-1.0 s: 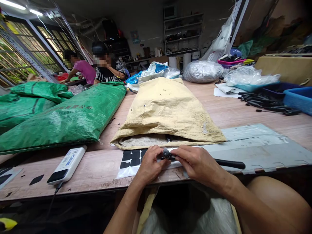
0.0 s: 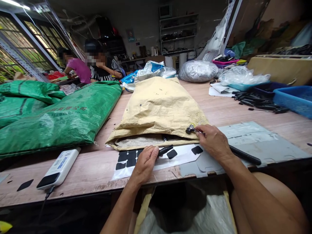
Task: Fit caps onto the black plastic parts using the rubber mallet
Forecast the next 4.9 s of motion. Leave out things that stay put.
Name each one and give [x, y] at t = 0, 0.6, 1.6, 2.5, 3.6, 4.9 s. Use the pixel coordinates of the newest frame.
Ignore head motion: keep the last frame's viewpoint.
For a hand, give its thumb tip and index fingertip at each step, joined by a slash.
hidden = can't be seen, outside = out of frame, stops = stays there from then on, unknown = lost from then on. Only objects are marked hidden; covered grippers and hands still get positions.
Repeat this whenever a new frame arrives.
small rubber mallet with black handle: [222, 145] [222, 144] [222, 143] [205, 149] [224, 143] [222, 144]
black plastic part: [164, 151] [196, 217] hidden hidden hidden hidden
black plastic part: hidden hidden [160, 134] [165, 156] [167, 154] hidden
left hand: [158, 147]/[158, 158] [188, 212]/[186, 215] [160, 137]/[158, 138] [168, 159]/[167, 155] [164, 151]/[163, 160] [179, 212]/[177, 212]
right hand: [200, 133]/[196, 129] [199, 132]/[195, 129] [198, 132]/[195, 129] [184, 142]/[178, 137] [198, 133]/[194, 129] [197, 133]/[195, 130]

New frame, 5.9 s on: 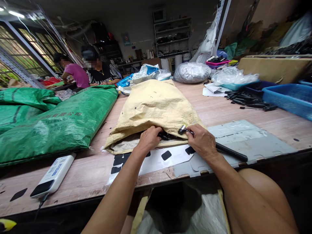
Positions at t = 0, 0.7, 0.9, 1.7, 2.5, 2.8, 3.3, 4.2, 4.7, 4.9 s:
small rubber mallet with black handle: [213, 144] [213, 143] [203, 145] [193, 157] [213, 143] stops
black plastic part: [163, 135] [160, 157] [161, 157] [158, 158] [156, 156] [156, 156] [156, 150] [162, 157] [167, 162] [168, 162]
left hand: [160, 138]/[163, 134] [160, 161]/[161, 156] [161, 160]/[161, 156] [160, 161]/[160, 158] [156, 160]/[155, 155] [156, 159]/[156, 154] [154, 150]/[156, 157] [159, 155]/[161, 168] [164, 158]/[162, 171] [164, 159]/[162, 171]
right hand: [189, 132]/[187, 130] [189, 132]/[186, 128] [183, 135]/[178, 130] [170, 153]/[164, 150] [190, 136]/[186, 134] [189, 136]/[186, 134] [188, 136]/[186, 134] [177, 149]/[172, 139] [168, 167]/[174, 166] [168, 167]/[175, 166]

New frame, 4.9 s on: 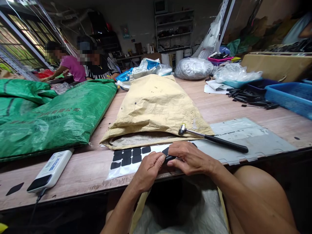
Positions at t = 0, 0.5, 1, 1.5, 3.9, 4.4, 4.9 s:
small rubber mallet with black handle: [213, 139] [213, 139] [213, 139] [213, 140] [223, 131] [221, 136] [213, 135]
black plastic part: [169, 158] [168, 159] [168, 160] [178, 201] hidden hidden hidden
left hand: [165, 155]/[163, 167] [164, 154]/[160, 169] [164, 155]/[159, 170] [174, 194]/[173, 206] unknown
right hand: [168, 163]/[176, 162] [168, 166]/[174, 162] [166, 164]/[177, 164] [187, 136]/[188, 135] [203, 122]/[204, 123] [199, 124]/[200, 125] [188, 129]/[190, 123]

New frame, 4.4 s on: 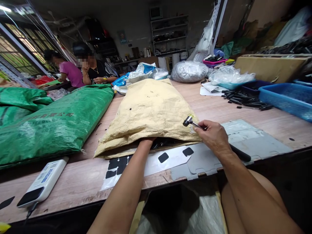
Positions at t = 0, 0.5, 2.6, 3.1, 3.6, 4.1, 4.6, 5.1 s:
small rubber mallet with black handle: [217, 139] [210, 139] [203, 141] [203, 141] [206, 150] [199, 156] [191, 158] [196, 156]
black plastic part: hidden [160, 167] hidden [163, 171] [161, 159] stops
bunch of black plastic parts: hidden [164, 142] [153, 148] stops
right hand: [195, 128]/[196, 129] [184, 134]/[186, 127] [182, 133]/[179, 129] [183, 132]/[180, 128] [184, 138]/[179, 133] [178, 150]/[171, 144] [173, 155]/[164, 149] [177, 154]/[166, 149]

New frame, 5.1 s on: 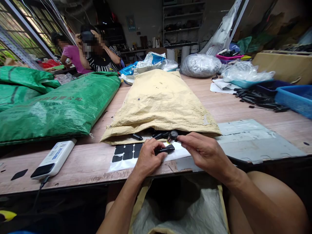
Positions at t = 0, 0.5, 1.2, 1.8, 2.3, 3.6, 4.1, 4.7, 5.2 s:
small rubber mallet with black handle: [207, 149] [218, 146] [215, 143] [216, 144] [215, 143] [216, 144] [216, 143] [215, 143] [208, 147]
black plastic part: [165, 150] [165, 149] [167, 149] [184, 195] [180, 195] hidden hidden hidden hidden
black plastic part: [137, 136] [137, 136] [137, 136] [137, 136] [137, 136] [137, 136] [137, 137] [170, 153] [167, 154]
left hand: [165, 153]/[166, 150] [164, 149]/[166, 149] [164, 145]/[166, 150] [181, 187]/[181, 203] [178, 188]/[177, 207] [183, 212]/[183, 202] [133, 138]/[139, 133] [170, 156]/[172, 152] [170, 156]/[170, 152]
right hand: [185, 145]/[175, 140] [193, 143]/[187, 140] [197, 144]/[192, 144] [196, 145]/[192, 144] [196, 145]/[192, 144] [196, 145]/[192, 143] [196, 144]/[191, 144] [196, 142]/[192, 142] [187, 146]/[179, 142]

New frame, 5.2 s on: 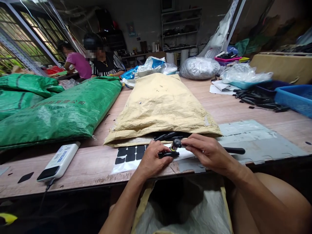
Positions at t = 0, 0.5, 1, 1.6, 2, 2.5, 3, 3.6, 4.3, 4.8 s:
small rubber mallet with black handle: [209, 147] [204, 152] [216, 147] [216, 145] [216, 145] [216, 145] [217, 144] [217, 145] [216, 144] [208, 147]
black plastic part: [169, 155] [168, 154] [169, 153] [165, 145] [166, 146] [168, 147] [192, 215] hidden hidden hidden
black plastic part: hidden hidden hidden hidden hidden hidden hidden [174, 138] [168, 154] [167, 153]
left hand: [172, 157]/[172, 153] [172, 158]/[171, 155] [171, 156]/[171, 152] [163, 143]/[168, 149] [163, 144]/[168, 151] [166, 146]/[166, 156] [189, 223]/[191, 216] [176, 142]/[176, 138] [171, 157]/[169, 152] [170, 156]/[170, 151]
right hand: [188, 147]/[180, 143] [183, 151]/[172, 149] [192, 145]/[184, 142] [197, 147]/[192, 147] [198, 146]/[194, 146] [198, 147]/[195, 147] [198, 146]/[194, 145] [197, 146]/[194, 145] [197, 146]/[194, 145] [189, 146]/[181, 143]

